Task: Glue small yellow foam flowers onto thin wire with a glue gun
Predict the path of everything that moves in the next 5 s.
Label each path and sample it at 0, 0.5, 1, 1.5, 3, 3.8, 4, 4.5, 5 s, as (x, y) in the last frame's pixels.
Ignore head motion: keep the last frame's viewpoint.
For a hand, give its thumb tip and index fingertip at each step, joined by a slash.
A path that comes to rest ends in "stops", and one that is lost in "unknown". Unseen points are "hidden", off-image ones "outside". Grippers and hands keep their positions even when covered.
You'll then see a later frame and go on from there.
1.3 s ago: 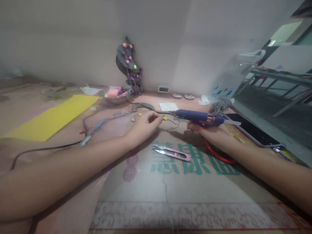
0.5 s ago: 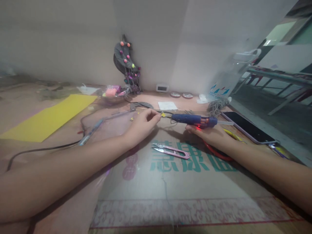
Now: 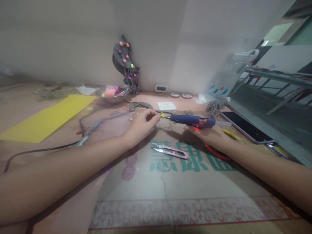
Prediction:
blue hot glue gun: (193, 121) (192, 121) (192, 121) (192, 120) (193, 120) (192, 120) (192, 120) (196, 98) (189, 98)
right hand: (182, 127)/(184, 124) (181, 126)/(185, 124) (180, 126)/(184, 124) (180, 126)/(185, 124) (181, 126)/(185, 125) (181, 125)/(185, 125) (182, 125)/(186, 126) (187, 103)/(188, 105) unknown

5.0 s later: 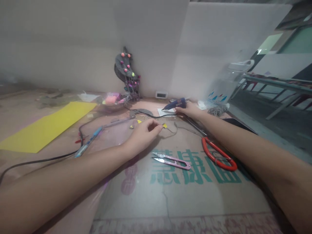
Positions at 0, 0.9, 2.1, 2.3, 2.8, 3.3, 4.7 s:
blue hot glue gun: (189, 107) (177, 107) stops
yellow foam flower on thin wire: (165, 126) (164, 125) (170, 137) (170, 138) (171, 140) (169, 131) (169, 130)
left hand: (163, 126)/(161, 130) (162, 126)/(161, 130) (168, 137)/(166, 140) (168, 138)/(167, 141) (168, 139)/(167, 143) (167, 131)/(164, 135) (169, 134)/(165, 137)

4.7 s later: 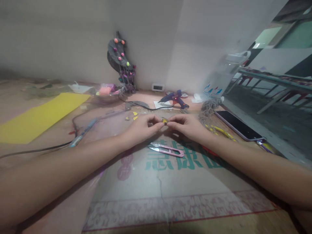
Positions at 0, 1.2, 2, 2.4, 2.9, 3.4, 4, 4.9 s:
right hand: (166, 124)/(166, 127) (167, 123)/(166, 125) (168, 122)/(166, 124) (168, 123)/(166, 125) (167, 123)/(165, 126) (168, 122)/(167, 126) (169, 120)/(170, 128) (172, 117)/(168, 127)

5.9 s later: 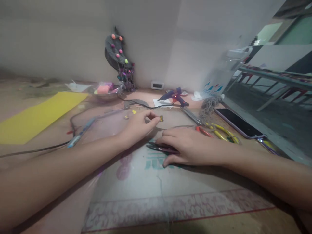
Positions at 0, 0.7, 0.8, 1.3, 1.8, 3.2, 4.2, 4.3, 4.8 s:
pink thread snips: (164, 149) (175, 119) (175, 116) (175, 120) (173, 120) (174, 118) (173, 119) (173, 118) (169, 144)
right hand: (164, 161)/(160, 147) (172, 121)/(169, 114) (172, 119)/(169, 114) (174, 120)/(171, 118) (169, 122)/(167, 117) (169, 121)/(167, 116) (169, 121)/(167, 117) (170, 120)/(168, 116) (171, 146)/(161, 132)

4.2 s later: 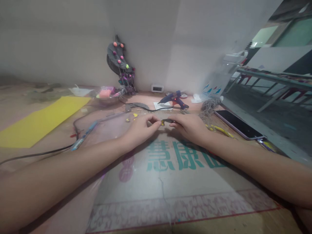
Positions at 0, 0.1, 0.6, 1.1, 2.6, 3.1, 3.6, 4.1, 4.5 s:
pink thread snips: (173, 122) (173, 120) (169, 146) (173, 145) stops
left hand: (161, 122)/(159, 127) (161, 122)/(159, 127) (158, 118)/(157, 122) (159, 120)/(158, 124) (165, 127)/(162, 127) (165, 123)/(162, 128) (165, 124)/(164, 128) (158, 119)/(158, 121) (159, 120)/(158, 125)
right hand: (169, 123)/(167, 119) (170, 123)/(167, 118) (171, 147)/(162, 134) (169, 132)/(165, 132) (167, 125)/(166, 129) (166, 127)/(165, 129) (169, 121)/(169, 125) stops

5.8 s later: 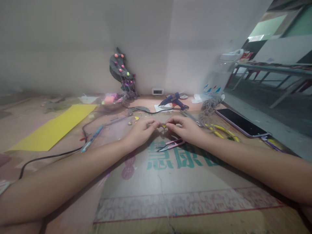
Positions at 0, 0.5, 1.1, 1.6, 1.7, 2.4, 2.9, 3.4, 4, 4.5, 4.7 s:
yellow foam flower on thin wire: (163, 125) (163, 126) (164, 126) (163, 125) (163, 125) (164, 128) (165, 129) (164, 127) (161, 122) (157, 117) (157, 118)
left hand: (160, 122)/(160, 129) (162, 125)/(161, 130) (162, 125)/(161, 129) (161, 124)/(161, 130) (161, 123)/(161, 128) (163, 127)/(162, 130) (163, 128)/(162, 131) (164, 126)/(162, 130) (160, 122)/(158, 127) (156, 117)/(156, 121) (156, 118)/(155, 122)
right hand: (165, 125)/(166, 129) (165, 125)/(166, 129) (165, 125)/(166, 129) (166, 125)/(166, 129) (166, 125)/(166, 129) (165, 125)/(166, 129) (165, 125)/(166, 130) (165, 125)/(166, 129) (165, 125)/(165, 128) (170, 152)/(168, 144) (174, 152)/(172, 153)

